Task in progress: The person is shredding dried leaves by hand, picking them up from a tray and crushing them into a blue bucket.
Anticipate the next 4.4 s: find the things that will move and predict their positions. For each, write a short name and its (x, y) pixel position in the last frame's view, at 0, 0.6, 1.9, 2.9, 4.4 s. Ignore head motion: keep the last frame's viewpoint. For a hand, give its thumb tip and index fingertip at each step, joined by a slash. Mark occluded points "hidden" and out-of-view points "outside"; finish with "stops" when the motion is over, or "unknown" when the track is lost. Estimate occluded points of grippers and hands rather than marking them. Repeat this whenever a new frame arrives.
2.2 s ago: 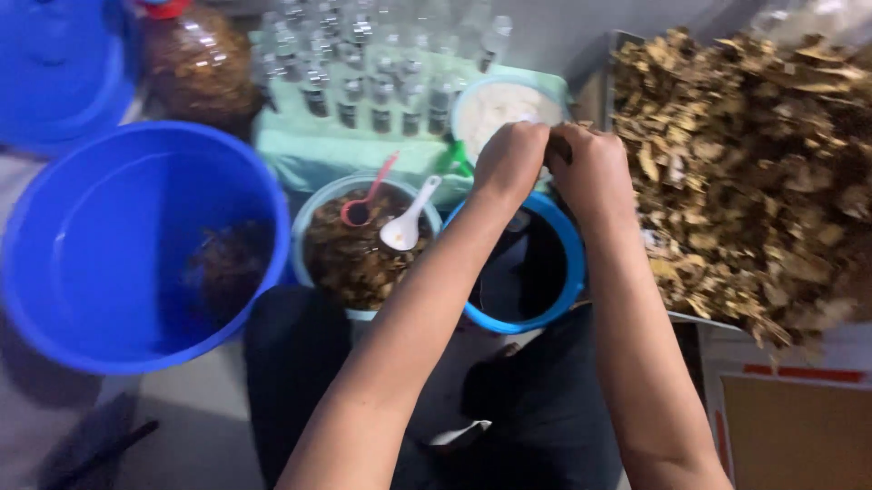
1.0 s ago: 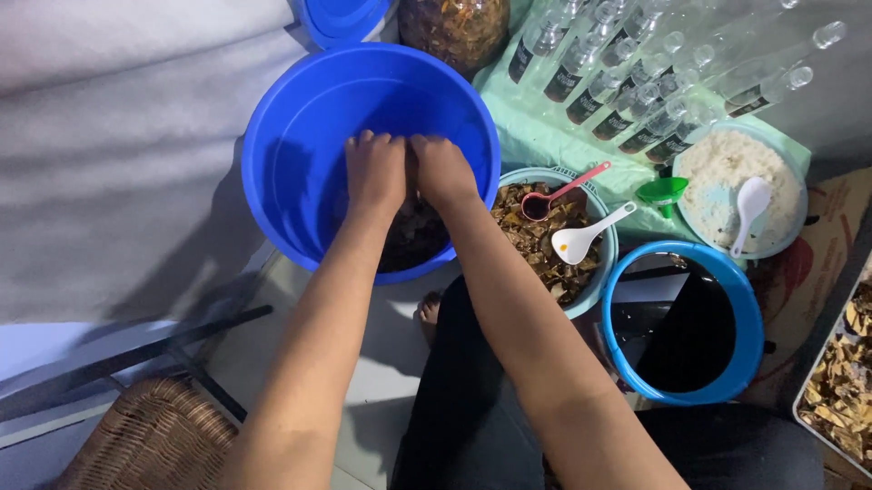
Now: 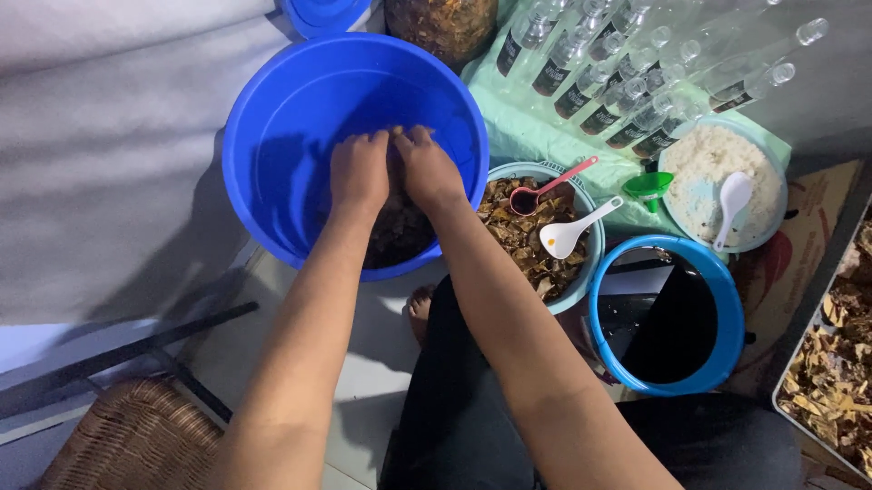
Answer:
handful of dried leaves: hidden hidden (794, 358) (800, 373) (856, 337)
left hand: (372, 159)/(381, 141) (387, 154)/(391, 149) (762, 372)/(807, 335) (778, 352)/(782, 357) (822, 312)/(840, 321)
right hand: (413, 160)/(397, 131) (415, 156)/(408, 153) (757, 368)/(795, 354) (789, 384)/(790, 363) (851, 345)/(858, 325)

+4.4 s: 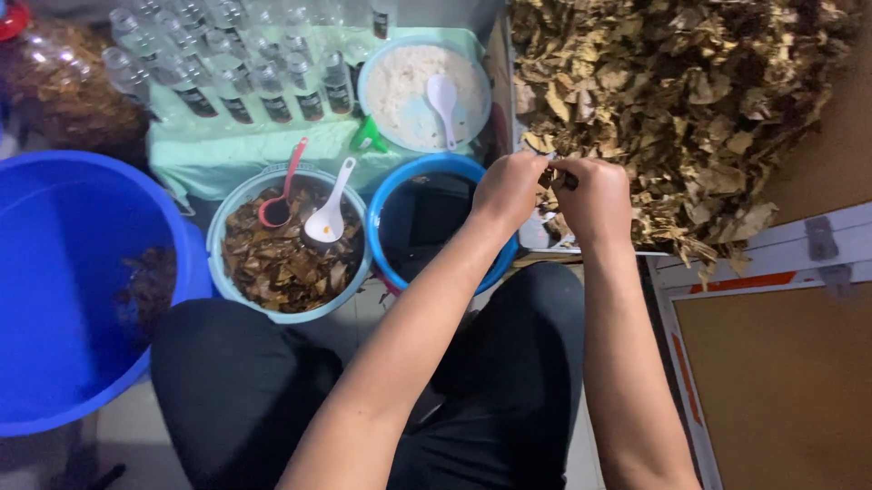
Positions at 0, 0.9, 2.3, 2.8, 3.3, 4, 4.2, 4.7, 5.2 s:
handful of dried leaves: (556, 177) (102, 240) (100, 288) (112, 284) (120, 283) (126, 271) (146, 277) (139, 283) hidden
left hand: (523, 173)/(539, 171) (71, 260)/(90, 253) (65, 309)/(70, 287) (83, 306)/(92, 290) (83, 296)/(92, 299) (99, 296)/(115, 294) (108, 288)/(127, 293) (112, 285)/(124, 293) (137, 250)/(156, 252)
right hand: (560, 183)/(552, 165) (121, 229)/(105, 235) (133, 276)/(105, 262) (123, 289)/(144, 270) (145, 264)/(134, 259) (164, 265)/(150, 258) (170, 265)/(157, 262) (155, 264)/(155, 263) (176, 228)/(177, 242)

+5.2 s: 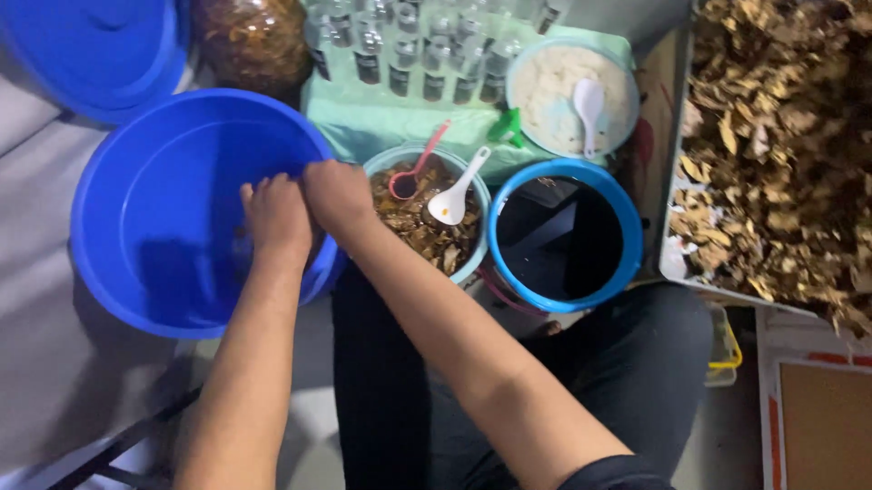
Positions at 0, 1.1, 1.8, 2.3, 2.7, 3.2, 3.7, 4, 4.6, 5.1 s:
handful of dried leaves: hidden (672, 230) (672, 226) (660, 229) (671, 227) (635, 170) (366, 164) (270, 197) (226, 213) (218, 209)
left hand: (290, 191)/(301, 196) (659, 219)/(670, 209) (643, 242)/(650, 233) (649, 217)/(645, 220) (658, 219)/(656, 221) (609, 164)/(609, 175) (355, 170)/(353, 176) (252, 208)/(256, 209) (195, 217)/(204, 208) (194, 226)/(195, 204)
right hand: (324, 178)/(320, 191) (660, 250)/(672, 217) (658, 242)/(663, 223) (649, 241)/(649, 221) (658, 224)/(657, 234) (632, 168)/(630, 177) (386, 171)/(384, 171) (284, 187)/(280, 193) (239, 205)/(242, 207) (252, 203)/(228, 191)

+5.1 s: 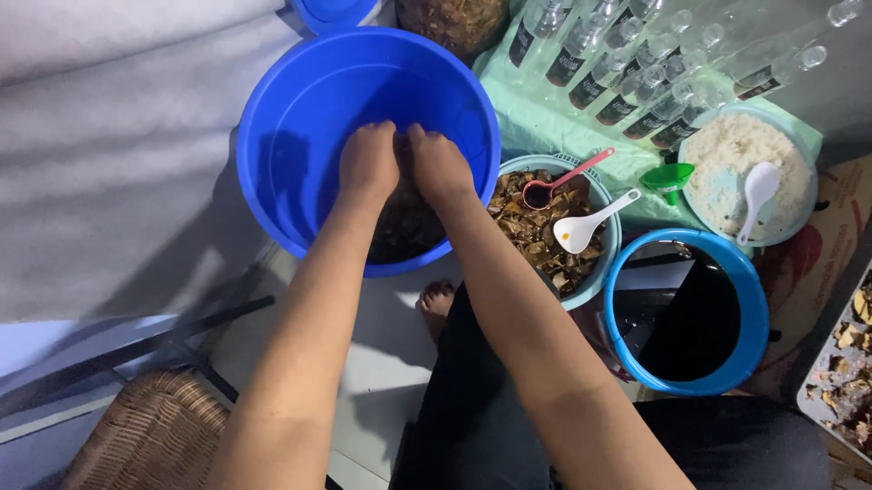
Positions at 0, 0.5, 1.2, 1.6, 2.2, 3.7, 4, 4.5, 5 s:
handful of dried leaves: (403, 150) (417, 161) (431, 170) (420, 171) (412, 176) hidden hidden hidden hidden
handful of dried leaves: hidden hidden hidden hidden hidden outside (864, 318) stops
left hand: (381, 156)/(389, 137) (390, 167)/(405, 152) (422, 171)/(424, 168) (401, 179)/(410, 164) (396, 179)/(400, 184) (853, 321)/outside (824, 310)/outside (834, 309)/(856, 308) (842, 315)/(867, 305)
right hand: (431, 156)/(416, 137) (433, 160)/(427, 159) (461, 162)/(454, 155) (435, 181)/(432, 177) (441, 178)/(433, 178) (857, 330)/outside (842, 324)/outside (850, 333)/outside (840, 335)/(858, 328)

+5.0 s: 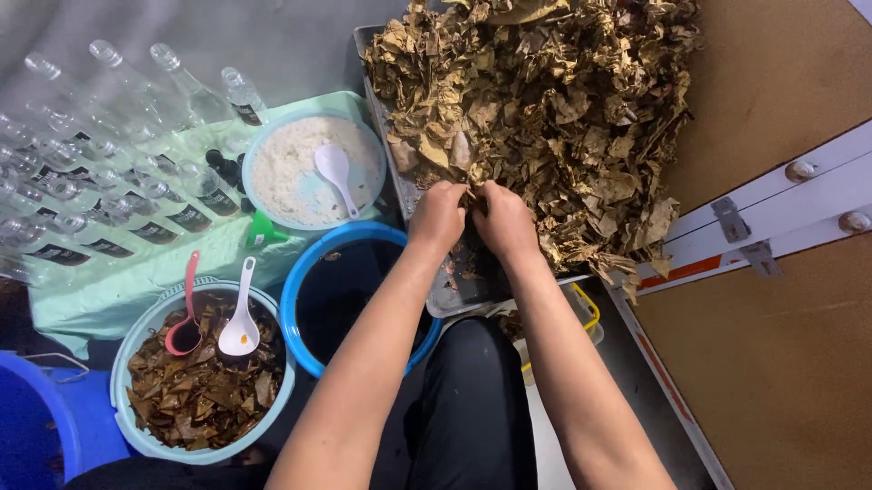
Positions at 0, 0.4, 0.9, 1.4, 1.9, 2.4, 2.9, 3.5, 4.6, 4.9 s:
handful of dried leaves: (473, 197) (471, 197) (476, 207) (475, 206) (390, 208) (104, 315) outside outside outside (11, 476)
left hand: (456, 209)/(462, 187) (452, 209)/(468, 166) (451, 201)/(457, 205) (456, 200)/(463, 202) (361, 200)/(368, 214) (77, 334)/(96, 332) outside outside outside outside
right hand: (480, 212)/(483, 198) (483, 209)/(479, 195) (484, 216)/(475, 197) (484, 210)/(473, 198) (403, 207)/(387, 196) (124, 307)/(115, 308) outside outside (15, 475)/(11, 457) (53, 434)/(52, 440)

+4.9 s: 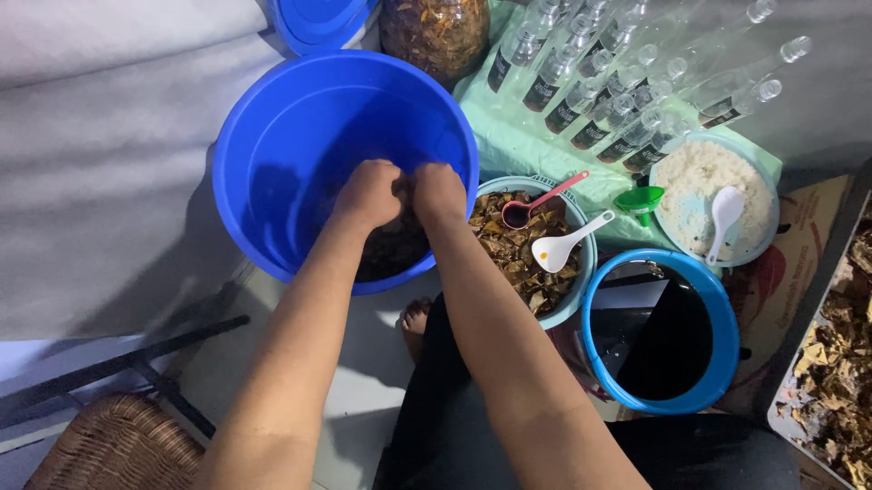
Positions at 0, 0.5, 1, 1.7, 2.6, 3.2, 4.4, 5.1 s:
handful of dried leaves: (406, 186) (405, 182) (405, 183) (437, 193) hidden hidden hidden hidden
handful of dried leaves: hidden hidden hidden hidden (790, 345) (811, 399) (871, 372) (847, 366)
left hand: (383, 195)/(394, 193) (379, 185)/(396, 178) (378, 189)/(395, 175) (417, 184)/(433, 186) (768, 350)/(779, 333) (793, 396)/(807, 391) outside/(855, 363) (833, 349)/(819, 361)
right hand: (426, 184)/(417, 186) (419, 181)/(407, 180) (423, 182)/(410, 184) (453, 201)/(448, 189) (779, 370)/(807, 356) (815, 414)/(810, 400) (852, 375)/(863, 359) (832, 371)/(836, 360)

